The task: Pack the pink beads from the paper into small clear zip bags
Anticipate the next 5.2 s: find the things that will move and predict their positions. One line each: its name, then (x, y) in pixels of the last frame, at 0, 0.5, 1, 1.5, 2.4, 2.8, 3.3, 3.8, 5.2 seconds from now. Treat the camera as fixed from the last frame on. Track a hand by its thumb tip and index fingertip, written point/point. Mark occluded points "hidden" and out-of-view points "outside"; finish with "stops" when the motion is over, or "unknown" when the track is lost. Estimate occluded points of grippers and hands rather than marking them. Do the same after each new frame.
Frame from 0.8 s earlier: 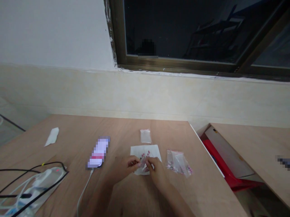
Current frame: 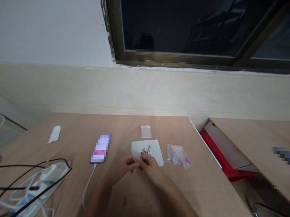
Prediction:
small clear zip bag: (138, 163) (139, 161) (137, 164) (135, 157) (136, 153) stops
left hand: (138, 163)/(136, 168) (135, 158)/(134, 161) (130, 161)/(132, 159) (131, 155)/(129, 160) (130, 152)/(129, 154) (133, 149)/(132, 151) (133, 148)/(132, 150) (133, 149)/(132, 151) (142, 155)/(140, 161)
right hand: (138, 159)/(139, 167) (142, 159)/(142, 161) (140, 165)/(138, 164) (141, 157)/(143, 158) (143, 156)/(144, 159) stops

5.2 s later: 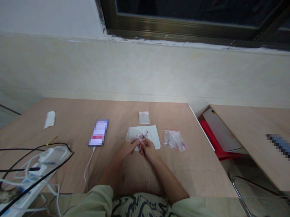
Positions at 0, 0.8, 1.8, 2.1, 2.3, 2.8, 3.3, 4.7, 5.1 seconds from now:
small clear zip bag: (134, 138) (133, 137) (140, 145) (140, 148) (139, 149) (139, 145) (144, 118) stops
small clear zip bag: (178, 141) (178, 141) (178, 141) (178, 141) (178, 141) (178, 141) (178, 141) (145, 143) (142, 149)
left hand: (139, 140)/(138, 145) (135, 145)/(137, 141) (135, 138)/(136, 140) (137, 140)/(137, 142) (138, 139)/(138, 142) (135, 136)/(135, 140) (128, 140)/(130, 142) (139, 144)/(142, 143) (138, 153)/(134, 154)
right hand: (140, 140)/(141, 143) (143, 138)/(144, 140) (145, 137)/(146, 140) (142, 139)/(143, 140) (140, 138)/(141, 140) (142, 138)/(143, 141) (147, 121)/(146, 124) (154, 141)/(151, 144) (144, 147)/(148, 143)

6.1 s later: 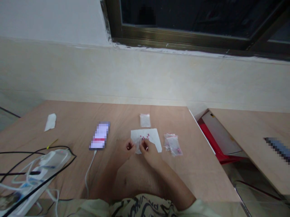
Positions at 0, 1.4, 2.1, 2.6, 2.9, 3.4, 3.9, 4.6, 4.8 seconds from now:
left hand: (136, 145)/(132, 149) (127, 144)/(126, 146) (132, 140)/(128, 145) (131, 142)/(127, 151) (133, 141)/(132, 147) (133, 143)/(131, 149) (131, 149)/(132, 148) (137, 146)/(138, 149) (138, 146)/(138, 150)
right hand: (141, 146)/(141, 148) (141, 144)/(142, 146) (142, 144)/(143, 146) (143, 144)/(144, 146) (143, 144)/(144, 146) (143, 145)/(142, 142) (149, 141)/(150, 144) (146, 144)/(147, 148) (143, 145)/(143, 148)

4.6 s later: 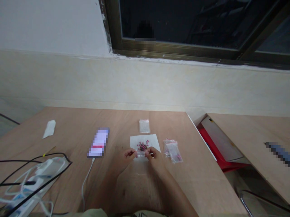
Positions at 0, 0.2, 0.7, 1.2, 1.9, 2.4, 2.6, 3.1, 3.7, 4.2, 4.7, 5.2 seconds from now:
small clear zip bag: (141, 156) (141, 158) (142, 159) (146, 128) (144, 126) stops
small clear zip bag: (174, 152) (174, 152) (174, 152) (174, 152) (171, 145) (177, 149) (156, 147) (138, 158) (134, 159) (134, 160) (138, 155) (133, 153)
left hand: (137, 153)/(137, 156) (137, 152)/(137, 157) (137, 147)/(136, 151) (130, 152)/(131, 155) (130, 154)/(131, 155) (130, 154)/(130, 156) (130, 149)/(131, 148) (134, 160)/(134, 161) (135, 161)/(131, 162) (131, 154)/(126, 158) (129, 155)/(129, 156) (129, 153)/(125, 158)
right hand: (145, 151)/(146, 155) (142, 152)/(142, 155) (143, 147)/(144, 149) (149, 132)/(149, 135) (168, 151)/(172, 148) (185, 148)/(183, 146) (163, 146)/(160, 147) (143, 153)/(142, 154) (133, 155)/(136, 161) (140, 157)/(142, 160) (141, 157)/(138, 156) (142, 150)/(144, 151)

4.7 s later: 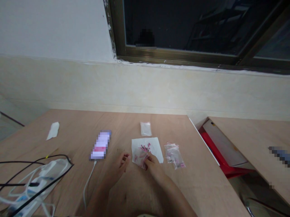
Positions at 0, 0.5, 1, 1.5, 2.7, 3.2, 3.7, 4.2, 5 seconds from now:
small clear zip bag: (140, 157) (135, 156) (134, 155) (135, 152) (138, 151) (138, 151) (138, 152) (142, 153) (144, 163)
right hand: (144, 160)/(140, 159) (144, 153)/(146, 154) (143, 156)/(145, 160) (144, 156)/(145, 159) (144, 154)/(144, 156) (144, 154)/(144, 155) (144, 155)/(143, 152) (150, 151)/(151, 154) (148, 152)/(150, 155)

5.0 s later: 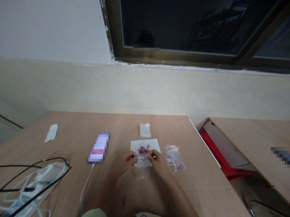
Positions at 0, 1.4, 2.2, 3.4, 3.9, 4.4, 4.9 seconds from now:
small clear zip bag: (142, 166) (140, 165) (143, 129) stops
small clear zip bag: (176, 159) (176, 159) (176, 159) (175, 152) (144, 164) (136, 163) (137, 165)
left hand: (138, 157)/(137, 161) (134, 154)/(134, 158) (130, 160)/(131, 164) (130, 159)/(130, 165) (138, 164)/(141, 164) (135, 164)/(131, 168) (138, 166)/(135, 170)
right hand: (147, 154)/(149, 158) (143, 162)/(143, 164) (148, 128)/(148, 128) (180, 149)/(179, 149) (149, 161)/(146, 164) (144, 158)/(146, 157) (137, 159)/(139, 168)

